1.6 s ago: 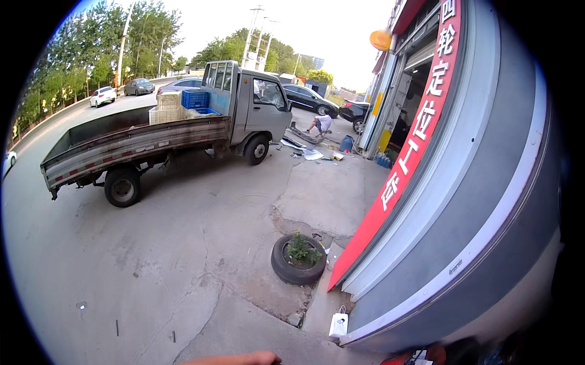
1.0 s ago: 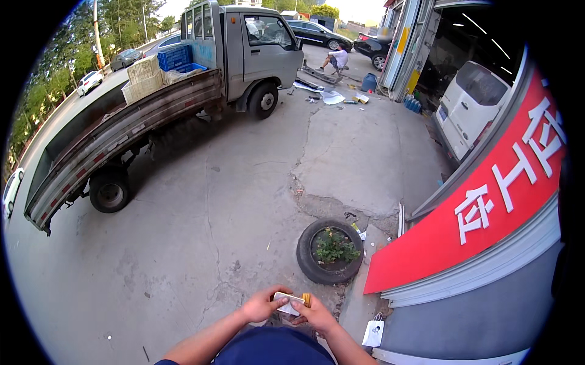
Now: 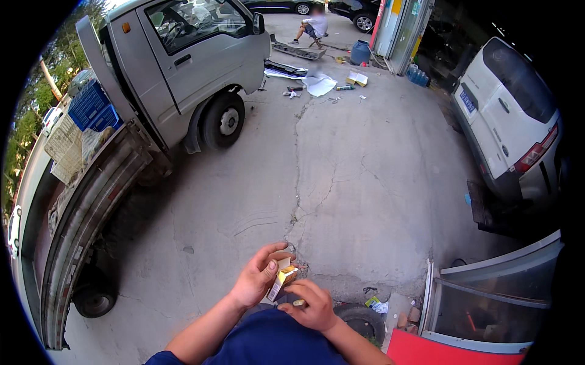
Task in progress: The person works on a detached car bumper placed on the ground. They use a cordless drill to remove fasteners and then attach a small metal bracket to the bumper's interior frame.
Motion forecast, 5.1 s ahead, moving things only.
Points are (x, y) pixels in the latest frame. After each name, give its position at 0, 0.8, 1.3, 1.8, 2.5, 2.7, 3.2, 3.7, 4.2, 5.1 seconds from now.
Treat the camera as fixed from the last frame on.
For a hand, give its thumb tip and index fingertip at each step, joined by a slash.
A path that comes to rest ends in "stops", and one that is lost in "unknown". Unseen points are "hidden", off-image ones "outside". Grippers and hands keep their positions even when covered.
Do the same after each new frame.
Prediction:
cigarette pack: (280, 279) (307, 202) (304, 169) (317, 138) (315, 116) (319, 116) (310, 115) (300, 118) hidden hidden
yellow lighter: (299, 303) (331, 200) (325, 162) (337, 129) (328, 111) (331, 97) (322, 102) (311, 108) (355, 155) (339, 157)
left hand: (275, 259)/(284, 244) (319, 195)/(325, 195) (316, 164)/(318, 162) (327, 133)/(326, 132) (323, 113)/(316, 113) (325, 110)/(319, 110) (312, 108)/(316, 112) (293, 108)/(294, 111) (287, 136)/(287, 139) (280, 155)/(281, 159)
right hand: (281, 303)/(290, 290) (317, 199)/(320, 196) (314, 161)/(316, 161) (326, 130)/(328, 130) (321, 112)/(321, 113) (327, 99)/(326, 98) (352, 27)/(350, 27) (308, 108)/(299, 106) (350, 155)/(351, 163) (337, 157)/(333, 160)

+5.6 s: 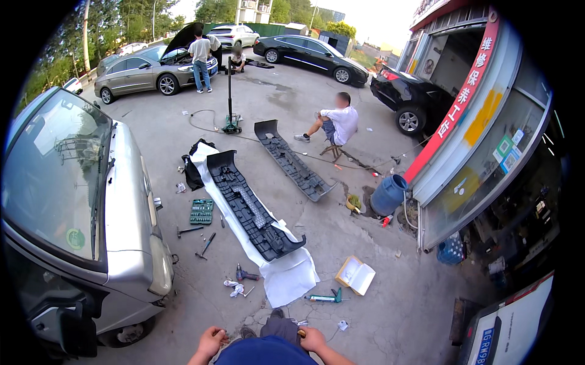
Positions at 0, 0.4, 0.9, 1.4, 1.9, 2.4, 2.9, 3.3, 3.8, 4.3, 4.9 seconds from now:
yellow lighter: (302, 332) (299, 330) (294, 326) (285, 319) outside outside (259, 340) hidden hidden hidden hidden
left hand: (223, 331)/(225, 333) (228, 332)/(230, 333) (217, 361)/(217, 362) outside outside outside (195, 362)/(196, 364) outside (195, 363)/outside (192, 328)/(191, 331) (170, 316)/(169, 318)
right hand: (301, 338)/(298, 332) (315, 331)/(317, 328) (312, 319)/(303, 314) (287, 321)/(281, 315) outside outside (246, 348)/(248, 332) (312, 364)/(312, 360) (308, 355)/(304, 350) (311, 351)/(307, 350) (299, 311)/(297, 310)

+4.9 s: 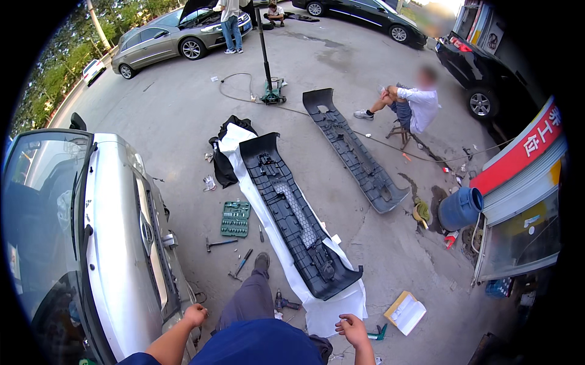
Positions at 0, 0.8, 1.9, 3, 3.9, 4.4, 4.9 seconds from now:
black plastic bumper with honeycomb grille: (292, 219) (288, 236) (290, 219) (307, 143) (313, 128) (308, 125) (302, 115)
left hand: (207, 309)/(205, 311) (260, 268)/(258, 272) (258, 246)/(259, 239) (260, 158)/(268, 156) (258, 156)/(261, 155) (256, 155)/(262, 153) (255, 154)/(255, 154)
right hand: (343, 319)/(340, 315) (306, 322)/(300, 321) (307, 330)/(303, 326) (398, 270)/(393, 264) (393, 271)/(387, 268) (391, 266)/(386, 260) (384, 264)/(380, 258)

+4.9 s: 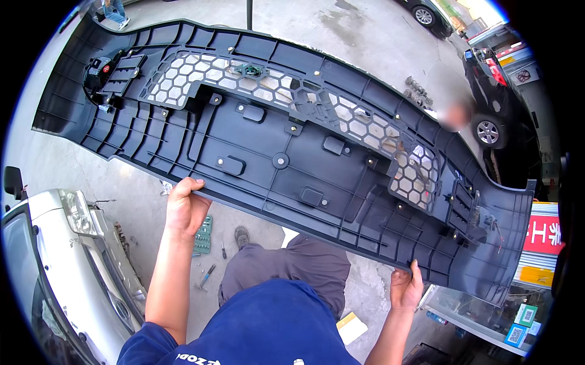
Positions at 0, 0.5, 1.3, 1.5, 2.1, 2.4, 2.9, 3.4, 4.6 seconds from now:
black plastic bumper with honeycomb grille: (285, 151) (289, 151) (284, 146) (276, 143) (221, 136) (225, 155) (209, 161) (216, 144) (214, 150)
left hand: (198, 180)/(197, 183) (210, 180)/(210, 181) (186, 193)/(192, 189) (168, 195)/(171, 194) (159, 174)/(171, 166) (157, 199)/(170, 192) (175, 210)/(180, 200) (185, 192)/(186, 185) (192, 186)/(196, 181)
right hand: (417, 262)/(412, 256) (427, 262)/(422, 257) (426, 267)/(421, 263) (418, 269)/(413, 262) (375, 247)/(369, 238) (351, 215)/(348, 211) (308, 130)/(308, 132) (301, 103)/(300, 106) (301, 116)/(298, 120)

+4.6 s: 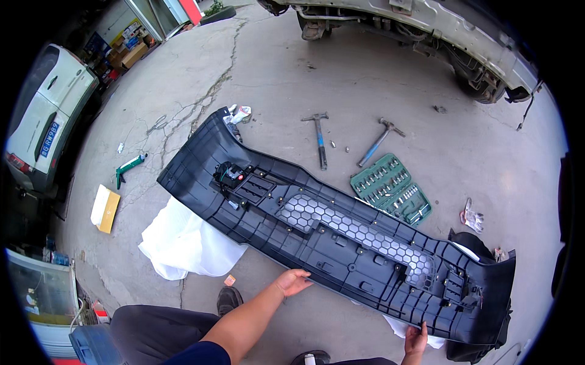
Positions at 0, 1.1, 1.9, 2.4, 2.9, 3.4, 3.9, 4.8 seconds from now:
black plastic bumper with honeycomb grille: (346, 255) (321, 245) stops
small metal bracket: hidden hidden hidden (223, 121) (225, 123) (232, 117) (182, 129) (169, 186)
left hand: (309, 273)/(315, 271) (214, 255)/(215, 250) (182, 175)/(178, 160) (188, 187)/(186, 168) (187, 192)/(185, 171) (188, 188)/(188, 167) (161, 161)/(156, 164) (166, 189)/(164, 185)
right hand: (426, 321)/(421, 320) (388, 311)/(380, 310) (270, 171)/(274, 175) (242, 122)/(247, 126) (229, 128)/(235, 122) (243, 119)/(246, 117) (195, 135)/(196, 126) (176, 183)/(173, 176)

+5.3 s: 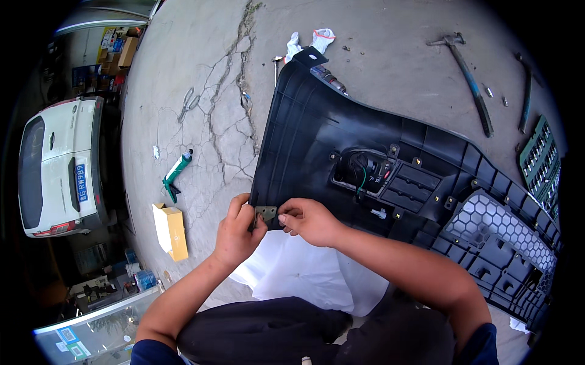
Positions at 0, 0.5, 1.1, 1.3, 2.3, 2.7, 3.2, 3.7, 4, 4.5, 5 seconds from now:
black plastic bumper with honeycomb grille: (475, 246) (476, 242) (482, 243) (488, 237) (451, 241) (472, 245) (473, 242) (474, 238) (477, 237) (477, 232) (476, 228)
small metal bracket: (266, 216) (265, 215) (270, 211) (273, 203) (257, 217) (261, 215) (259, 217) stops
small screw: hidden hidden hidden hidden (357, 51) (287, 212) (268, 213) (266, 213) stops
left hand: (261, 219)/(251, 217) (263, 227)/(264, 203) (266, 221)/(271, 202) (268, 214)/(273, 194) (258, 228)/(264, 207) (259, 225)/(265, 206) unknown
right hand: (280, 218)/(279, 217) (277, 209)/(275, 213) (280, 206)/(282, 211) (284, 198)/(286, 204) (364, 57)/(363, 55) (291, 215)/(288, 210) (269, 214)/(268, 211) (270, 215)/(269, 212) (268, 213)/(269, 209) stops

